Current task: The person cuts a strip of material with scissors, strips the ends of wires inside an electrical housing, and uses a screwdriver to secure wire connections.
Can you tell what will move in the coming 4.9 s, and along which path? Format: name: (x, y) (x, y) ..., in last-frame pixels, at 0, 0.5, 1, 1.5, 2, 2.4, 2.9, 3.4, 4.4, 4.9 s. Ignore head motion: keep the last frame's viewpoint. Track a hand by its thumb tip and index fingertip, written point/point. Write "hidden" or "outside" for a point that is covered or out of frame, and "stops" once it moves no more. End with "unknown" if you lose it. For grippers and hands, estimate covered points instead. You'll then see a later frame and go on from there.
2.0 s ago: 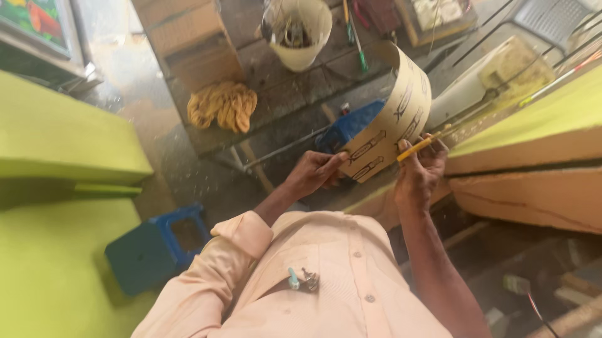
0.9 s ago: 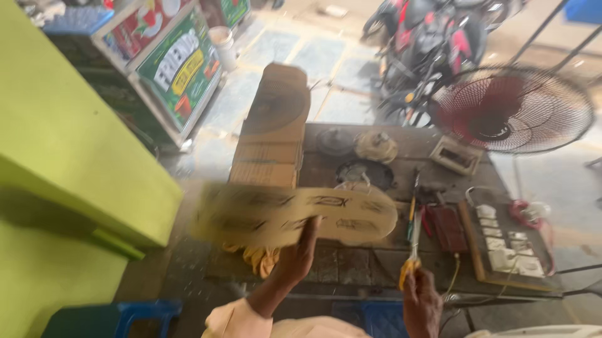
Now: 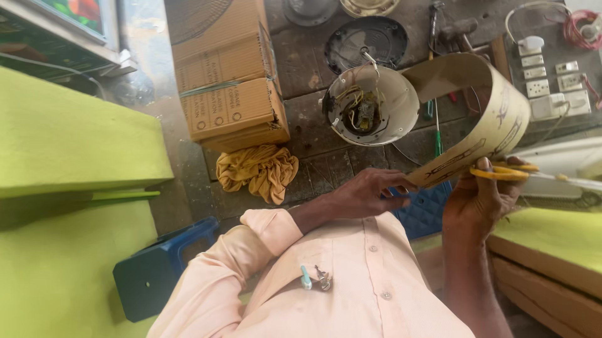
long printed tan paper strip: (499, 108) (530, 69) (461, 59) (419, 64) (415, 59) (411, 53) (406, 50) stops
yellow-handled scissors: (529, 173) (576, 113) (511, 60) (430, 120) (407, 119) (388, 106) (385, 101) (384, 102) (383, 105) (381, 109)
left hand: (410, 203)/(418, 190) (467, 86)/(475, 75) (417, 39)/(417, 41) (379, 61)/(380, 64) (374, 69)/(374, 72) (369, 68)/(369, 74) (368, 65)/(369, 71) (366, 67)/(368, 72) (364, 68)/(366, 72) (357, 54)/(352, 43)
right hand: (485, 164)/(514, 157) (554, 100)/(563, 88) (494, 64)/(506, 58) (436, 124)/(418, 137) (419, 118)/(401, 140) (394, 105)/(382, 125) (390, 99)/(379, 123) (389, 101)/(378, 124) (386, 108)/(377, 126) (382, 113)/(378, 129)

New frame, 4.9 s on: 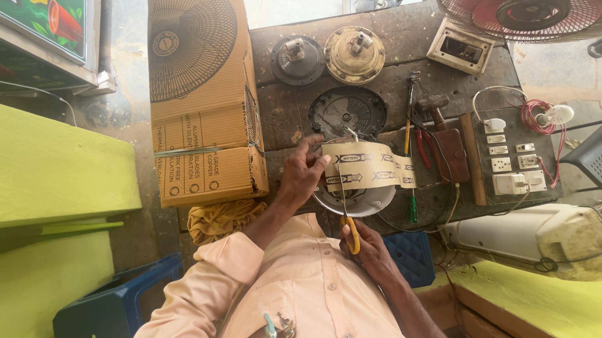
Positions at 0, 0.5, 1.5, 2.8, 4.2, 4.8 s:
long printed tan paper strip: (374, 166) (375, 177) (373, 184) (375, 193) (417, 179) (473, 93)
yellow-handled scissors: (346, 218) (348, 212) (349, 211) (349, 204) (448, 205) (567, 80)
small tan paper piece: hidden hidden hidden (337, 195) (359, 218) (318, 198)
left hand: (327, 158)/(323, 143) (332, 169)/(331, 153) (334, 178)/(333, 163) (335, 185)/(333, 171) (362, 206)/(376, 183) (318, 186)/(327, 166)
right hand: (346, 226)/(342, 237) (353, 217)/(340, 232) (352, 213)/(342, 228) (353, 206)/(340, 230) (429, 203)/(438, 182) (565, 100)/(557, 69)

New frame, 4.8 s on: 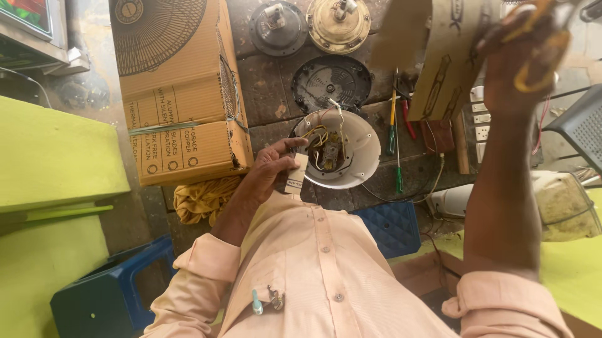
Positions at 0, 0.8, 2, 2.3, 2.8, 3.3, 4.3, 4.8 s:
long printed tan paper strip: (447, 52) (384, 112) (399, 166) stops
yellow-handled scissors: (544, 33) (393, 146) (388, 166) stops
small tan paper piece: (296, 174) (294, 162) (329, 177) (322, 186) (315, 184) (312, 184) (310, 194) (310, 198)
left hand: (296, 162)/(304, 141) (289, 154)/(290, 139) (322, 213)/(334, 208) (315, 221)/(318, 206) (307, 203)/(305, 196) (302, 197)/(299, 188) (305, 203)/(304, 194) (306, 205)/(305, 197)
right hand: (541, 54)/(534, 21) (383, 156)/(403, 143) (353, 186)/(347, 167) (333, 196)/(332, 166) (329, 193)/(323, 183) (321, 197)/(319, 183) (320, 201)/(316, 190) (319, 201)/(317, 193)

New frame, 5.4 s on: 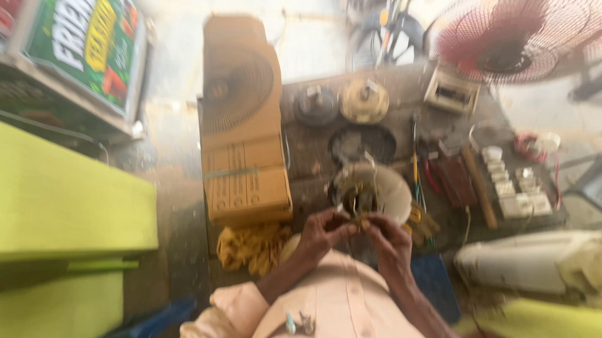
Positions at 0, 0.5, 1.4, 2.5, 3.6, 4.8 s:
small tan paper piece: (357, 223) (361, 214) (363, 214) (356, 220) (364, 221) (382, 217)
left hand: (354, 230)/(352, 224) (351, 219)/(355, 214) (356, 229)/(354, 226) (348, 234)/(353, 224) (359, 228)/(360, 213) (376, 222)/(377, 215)
right hand: (370, 227)/(366, 218) (372, 216)/(368, 210) (376, 212)/(375, 208) (355, 223)/(354, 217) (367, 228)/(365, 216) (388, 221)/(382, 221)

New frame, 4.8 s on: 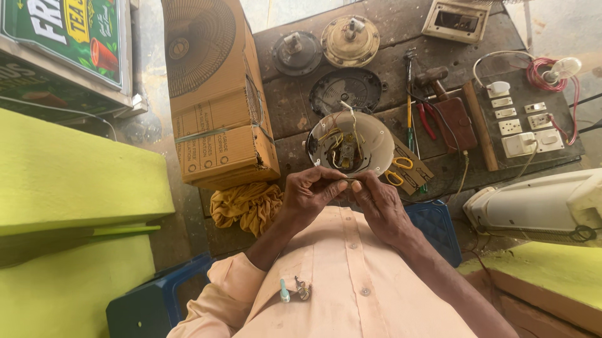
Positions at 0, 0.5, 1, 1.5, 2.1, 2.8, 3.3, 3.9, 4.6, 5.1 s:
small tan paper piece: (349, 180) (348, 176) (341, 170) (348, 163) (345, 173) hidden hidden hidden hidden (343, 167)
left hand: (342, 186)/(344, 178) (345, 182)/(347, 175) (342, 177)/(340, 171) (347, 169)/(346, 163) (335, 178)/(335, 170) (354, 175)/(352, 174) (351, 178)/(350, 175) (353, 181)/(354, 176) (349, 178)/(352, 176) (340, 170)/(339, 165)
right hand: (355, 185)/(351, 184) (352, 177)/(353, 182) (344, 174)/(349, 176) (358, 164)/(355, 158) (356, 169)/(353, 167) (367, 176)/(362, 174) (366, 173)/(363, 172) (437, 166)/(434, 161) (423, 187)/(424, 183) (424, 176)/(424, 174)

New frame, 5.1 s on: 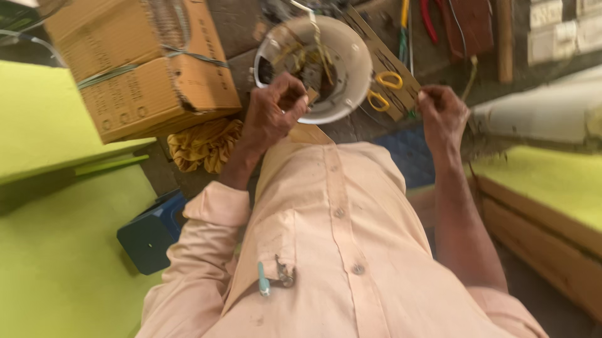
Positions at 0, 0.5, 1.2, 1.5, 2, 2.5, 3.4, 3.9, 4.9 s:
small tan paper piece: (311, 96) (332, 81) (314, 81) (315, 85) (316, 108) (300, 115) (317, 110) (320, 107) (285, 97)
left hand: (307, 100)/(305, 93) (329, 90)/(329, 82) (311, 99)/(312, 87) (314, 104)/(313, 88) (309, 114)/(312, 104) (293, 124)/(293, 109) (309, 119)/(311, 108) (320, 112)/(317, 109) (281, 104)/(278, 103)
right hand: (423, 95)/(424, 92) (336, 86)/(332, 77) (344, 80)/(345, 85) (344, 86)/(337, 87) (324, 120)/(324, 110) (307, 125)/(308, 113) (338, 111)/(332, 97) (333, 105)/(328, 96) (400, 66)/(402, 60)

